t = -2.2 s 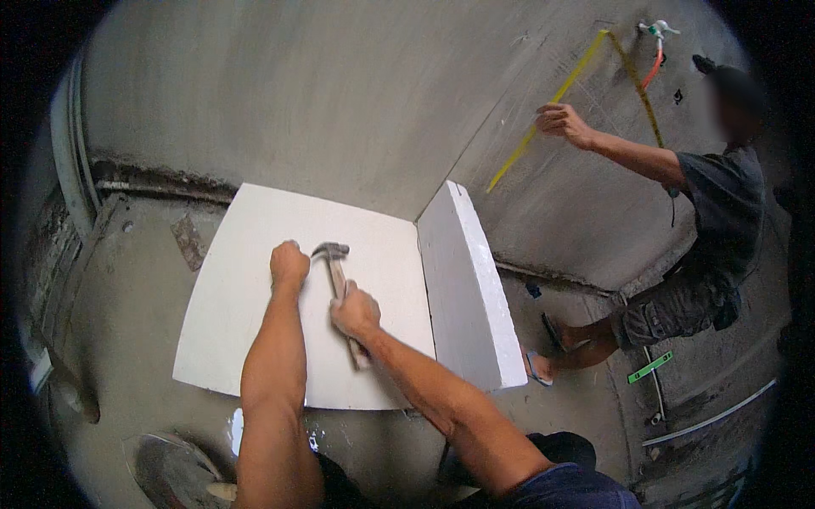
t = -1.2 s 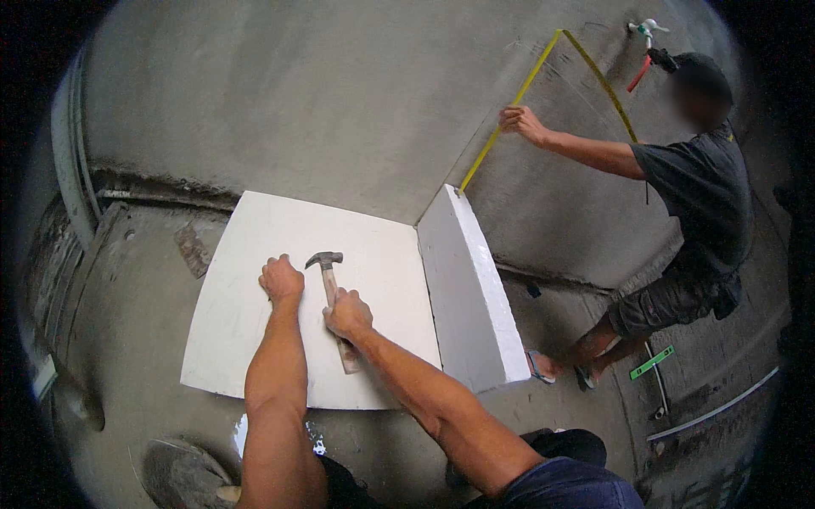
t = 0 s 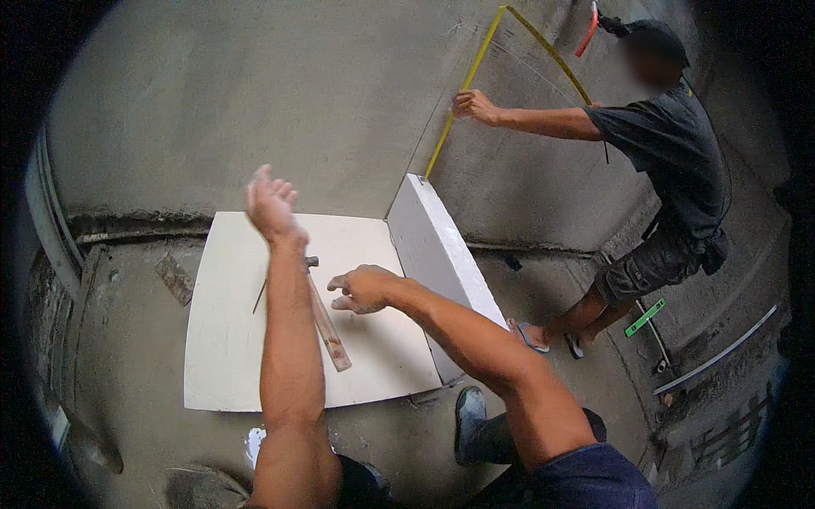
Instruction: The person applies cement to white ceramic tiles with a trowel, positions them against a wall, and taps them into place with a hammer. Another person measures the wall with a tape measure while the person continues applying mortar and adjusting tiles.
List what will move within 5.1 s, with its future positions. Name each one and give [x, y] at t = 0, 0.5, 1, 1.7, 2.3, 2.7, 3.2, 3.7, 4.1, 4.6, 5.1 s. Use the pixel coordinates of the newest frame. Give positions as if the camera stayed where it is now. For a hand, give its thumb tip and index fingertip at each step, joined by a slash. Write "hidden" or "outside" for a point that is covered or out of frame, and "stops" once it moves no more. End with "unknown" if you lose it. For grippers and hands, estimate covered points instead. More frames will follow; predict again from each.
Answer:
steel trowel with wooden handle: hidden hidden [566, 437] [562, 455] [570, 454] [571, 436] [556, 448] [565, 441] [579, 438] [596, 418] [520, 289]
left hand: [261, 171]/[264, 167] [381, 179]/[380, 175] [376, 183]/[367, 183] [403, 210]/[395, 212] [424, 232]/[403, 227] [452, 256]/[421, 261] [444, 253]/[417, 262] [445, 252]/[417, 264] [438, 247]/[412, 253] [393, 271]/[385, 282] [390, 273]/[385, 287]
right hand: [335, 309]/[331, 287] [566, 342]/[564, 319] [587, 413]/[589, 405] [567, 460]/[575, 457] [573, 451]/[582, 445] [572, 454]/[576, 455] [553, 455]/[557, 458] [566, 459]/[559, 465] [573, 456]/[565, 467] [608, 433]/[596, 439] [548, 310]/[537, 302]

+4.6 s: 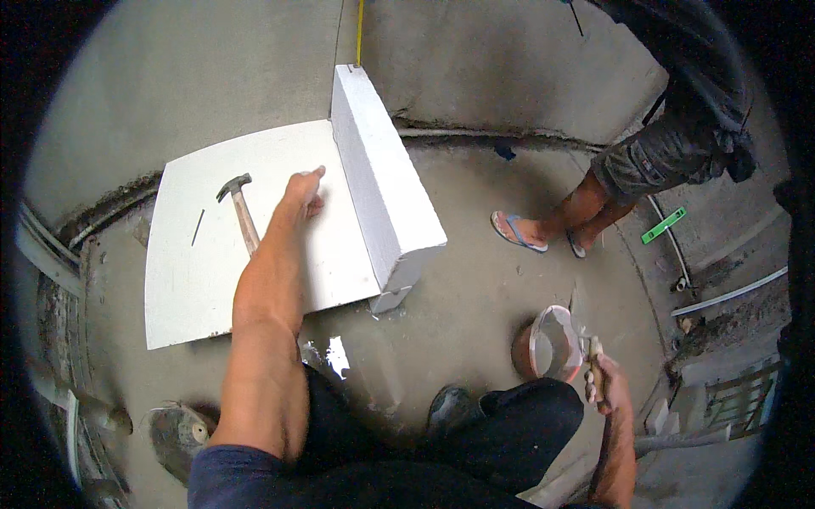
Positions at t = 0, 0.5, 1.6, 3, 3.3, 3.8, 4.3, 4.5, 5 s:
steel trowel with wooden handle: [585, 333] [427, 153] [354, 72] [585, 304] [564, 349] [549, 365] [585, 350] [570, 286] [392, 106]
left hand: [322, 167]/[321, 181] [319, 170]/[320, 186] [325, 166]/[331, 176] [276, 183]/[277, 194] [263, 177]/[265, 190] [262, 182]/[262, 193] [283, 193]/[278, 184] [296, 173]/[292, 180] [296, 170]/[293, 174]
right hand: [602, 354]/[588, 359] [482, 179]/[472, 171] [376, 69]/[387, 73] [585, 340]/[588, 330] [564, 369]/[570, 368] [549, 376]/[544, 381] [582, 367]/[578, 366] [581, 326]/[574, 314] [415, 122]/[417, 116]

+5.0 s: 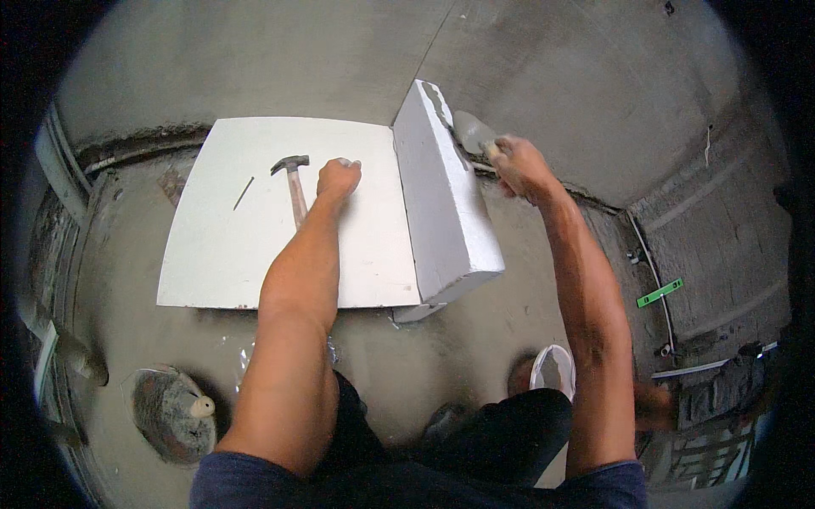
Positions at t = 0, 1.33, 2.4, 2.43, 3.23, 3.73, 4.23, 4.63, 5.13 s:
steel trowel with wooden handle: [480, 139] [488, 285] [540, 402] [540, 402] [564, 394] [578, 307] [490, 196] [459, 129] [441, 93]
left hand: [358, 167]/[349, 169] [386, 170]/[379, 175] [300, 150]/[297, 162] [298, 150]/[295, 162] [328, 159]/[322, 169] [346, 166]/[341, 170] [365, 163]/[358, 166] [368, 160]/[363, 165] [379, 165]/[374, 170]
right hand: [494, 158]/[494, 153] [477, 349]/[499, 311] [544, 410]/[547, 409] [543, 411]/[545, 411] [564, 410]/[555, 417] [593, 344]/[588, 333] [517, 226]/[514, 213] [478, 145]/[478, 149] [456, 103]/[458, 103]

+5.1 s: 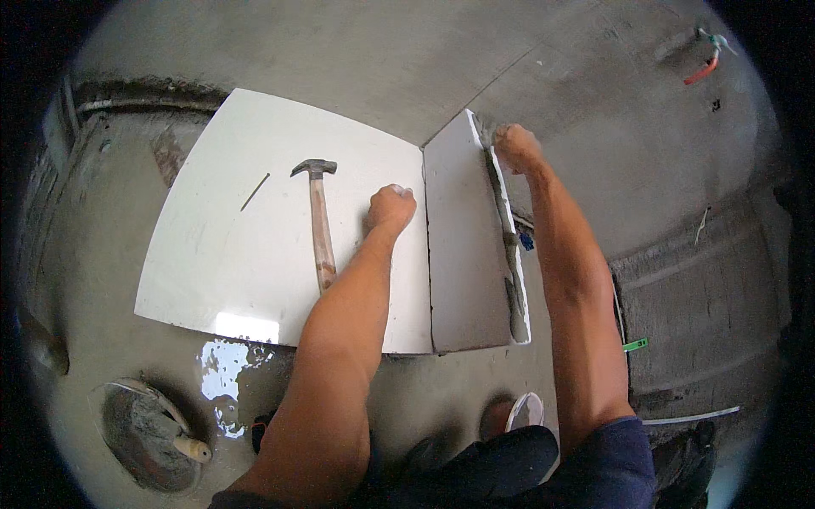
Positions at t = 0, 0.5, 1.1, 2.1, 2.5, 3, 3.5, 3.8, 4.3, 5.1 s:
steel trowel with wooden handle: [490, 132] [504, 160] [532, 283] [534, 320] [526, 355] [535, 272] [499, 172] [493, 145] [498, 145] [517, 236]
left hand: [409, 193]/[400, 195] [396, 191]/[391, 197] [391, 191]/[386, 199] [387, 189]/[380, 196] [388, 190]/[382, 198] [393, 191]/[384, 197] [394, 193]/[388, 199] [396, 193]/[393, 198] [397, 194]/[393, 200] [403, 189]/[393, 194]
right hand: [503, 147]/[504, 147] [523, 167]/[522, 168] [567, 305]/[559, 302] [569, 342]/[555, 341] [549, 401]/[548, 378] [553, 319]/[558, 298] [515, 188]/[516, 186] [506, 155]/[506, 162] [514, 151]/[520, 167] [543, 258]/[536, 264]

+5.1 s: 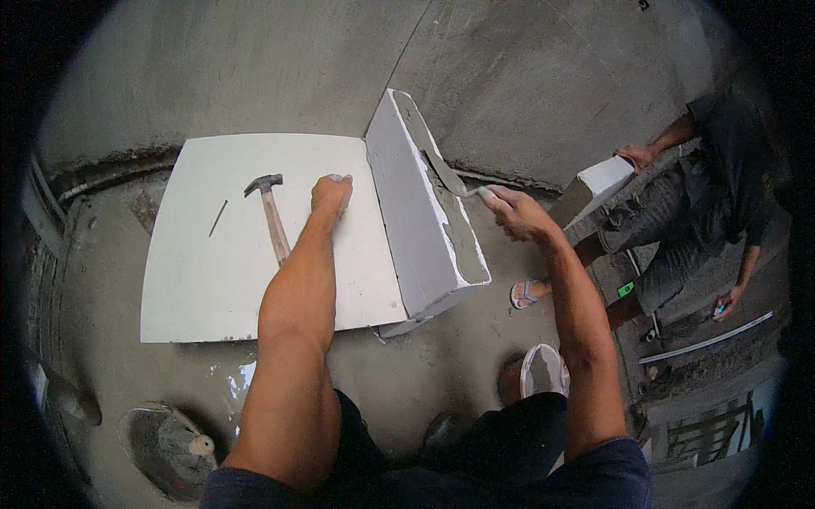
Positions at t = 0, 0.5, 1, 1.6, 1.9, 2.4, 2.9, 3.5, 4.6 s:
steel trowel with wooden handle: [457, 183] [473, 197] [482, 255] [572, 364] [568, 382] [594, 386] [618, 424] [597, 431] [502, 383]
white lightweight concrete block: [591, 191] [591, 191] [591, 191] [596, 192] [591, 187] [632, 192] [694, 198] [667, 269] [639, 288]
left hand: [348, 178]/[343, 185] [328, 186]/[323, 197] [332, 122]/[328, 132] [582, 236]/[547, 188] [583, 217]/[553, 179] [635, 186]/[616, 145] [684, 200]/[661, 153] [639, 274]/[621, 223] [645, 309]/[627, 210]
right hand: [487, 196]/[489, 206] [492, 245]/[495, 224] [496, 288]/[500, 266] [546, 373]/[551, 377] [542, 398]/[547, 396] [582, 411]/[579, 408] [613, 456]/[615, 450] [596, 468]/[592, 462] [502, 396]/[498, 399]

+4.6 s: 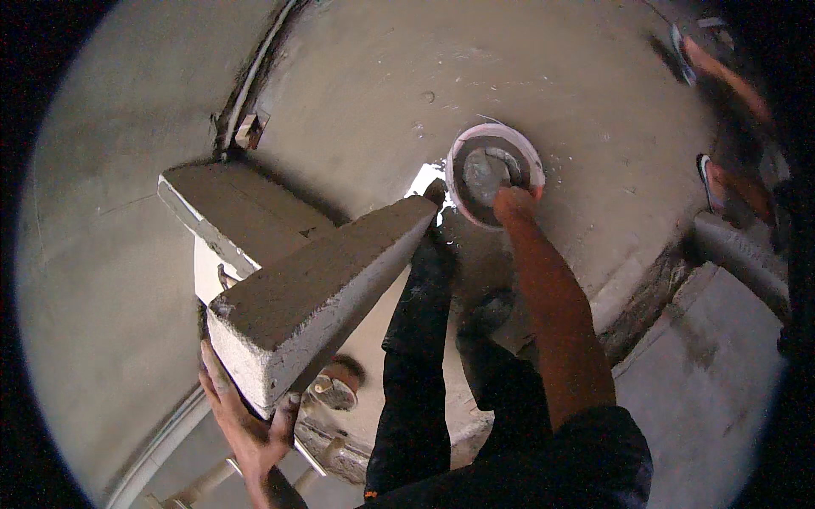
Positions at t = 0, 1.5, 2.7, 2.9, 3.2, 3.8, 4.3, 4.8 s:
steel trowel with wooden handle: [497, 178] [382, 308] [433, 159] [495, 183] [508, 179] [497, 199] [542, 197] [408, 295]
white lightweight concrete block: [316, 299] [294, 338] [324, 317] [322, 311] [329, 296] [328, 296] [317, 321] [355, 285]
left hand: [292, 396]/[204, 341] [346, 372]/[238, 334] [321, 384]/[256, 355] [319, 386]/[249, 370] [312, 395]/[244, 373] [311, 391]/[254, 375] [354, 373]/[282, 328] [389, 341]/[312, 300]
right hand: [501, 198]/[505, 196] [507, 366]/[488, 329] [492, 164]/[475, 136] [520, 201]/[523, 185] [513, 197]/[519, 194] [509, 216]/[514, 222] [556, 259]/[560, 243] [489, 297]/[472, 279]

